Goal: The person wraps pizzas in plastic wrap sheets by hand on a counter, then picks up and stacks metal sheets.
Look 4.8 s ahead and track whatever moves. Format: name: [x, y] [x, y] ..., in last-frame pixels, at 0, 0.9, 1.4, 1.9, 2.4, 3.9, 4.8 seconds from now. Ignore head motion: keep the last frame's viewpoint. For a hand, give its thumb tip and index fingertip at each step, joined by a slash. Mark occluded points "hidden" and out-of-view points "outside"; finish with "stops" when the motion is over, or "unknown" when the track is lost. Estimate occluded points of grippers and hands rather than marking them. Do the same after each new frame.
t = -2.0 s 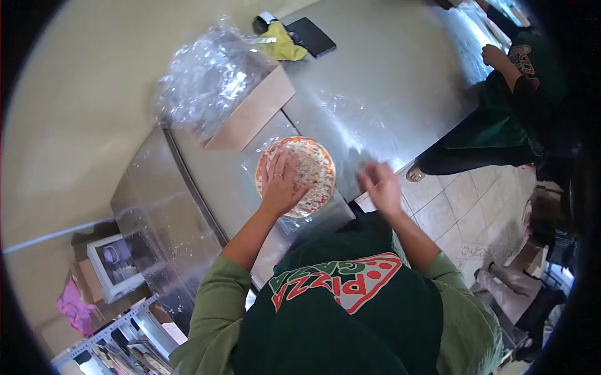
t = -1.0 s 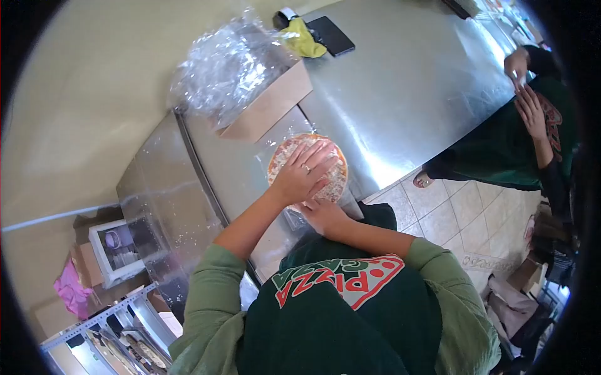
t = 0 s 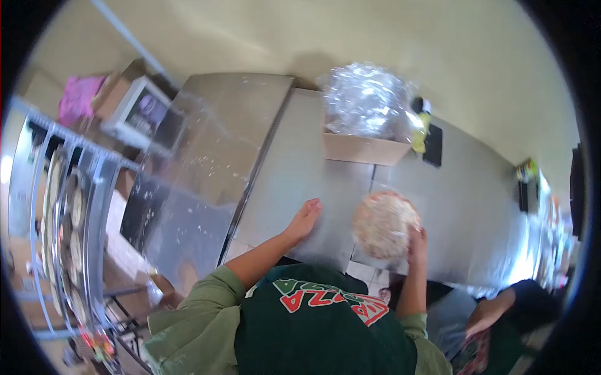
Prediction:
cheese pizza: [386, 226] [423, 268] hidden hidden hidden hidden hidden
clear plastic wrap sheet: [386, 223] [421, 266] hidden hidden hidden hidden hidden
large crumb-speckled metal sheet: [207, 169] [207, 169] [211, 217] [215, 248] [214, 289] outside outside
left hand: [318, 204]/[319, 203] [205, 276]/[219, 270] [228, 346]/[234, 339] outside outside outside outside
right hand: [409, 227]/[416, 225] [323, 221]/[322, 206] [284, 207]/[284, 199] [284, 151]/[288, 156] [246, 204]/[249, 205] outside outside

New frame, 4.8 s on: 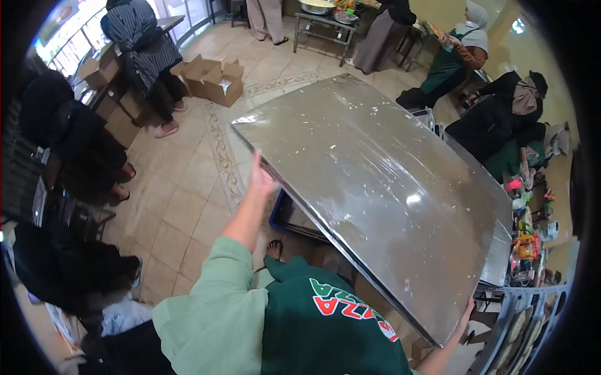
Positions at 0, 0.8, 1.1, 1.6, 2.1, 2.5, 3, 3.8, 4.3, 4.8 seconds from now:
large crumb-speckled metal sheet: [385, 192] [282, 144] [217, 138] [216, 117] [275, 89] [319, 65] [303, 92] [265, 107] [261, 103] [312, 128]
left hand: [257, 150]/[272, 147] [99, 168]/[106, 157] [59, 160]/[68, 145] [115, 55]/[125, 51] [190, 8]/[195, 8] [265, 58]/[264, 52] [303, 142]/[292, 151] [277, 64]/[277, 64] [281, 79]/[285, 78] [340, 102]/[338, 102]
right hand: [471, 299]/[460, 292] [433, 220]/[419, 227] [378, 221]/[363, 226] [323, 255]/[311, 258] [325, 213]/[320, 220] [343, 214]/[341, 214] [293, 60]/[317, 51] [250, 121]/[267, 91] [223, 132]/[250, 109] [307, 153]/[325, 129]

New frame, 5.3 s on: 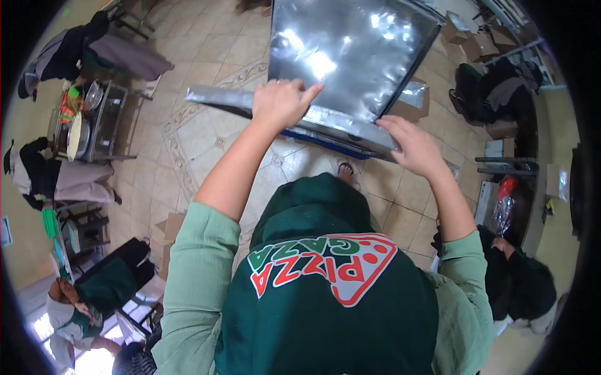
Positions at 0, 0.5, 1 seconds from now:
large crumb-speckled metal sheet: [315, 124] [325, 137] [325, 131]
left hand: [319, 88]/[298, 95] [313, 116]/[296, 111] [319, 135]/[308, 117]
right hand: [395, 148]/[382, 121] [391, 165]/[384, 144] [395, 161]/[391, 142]

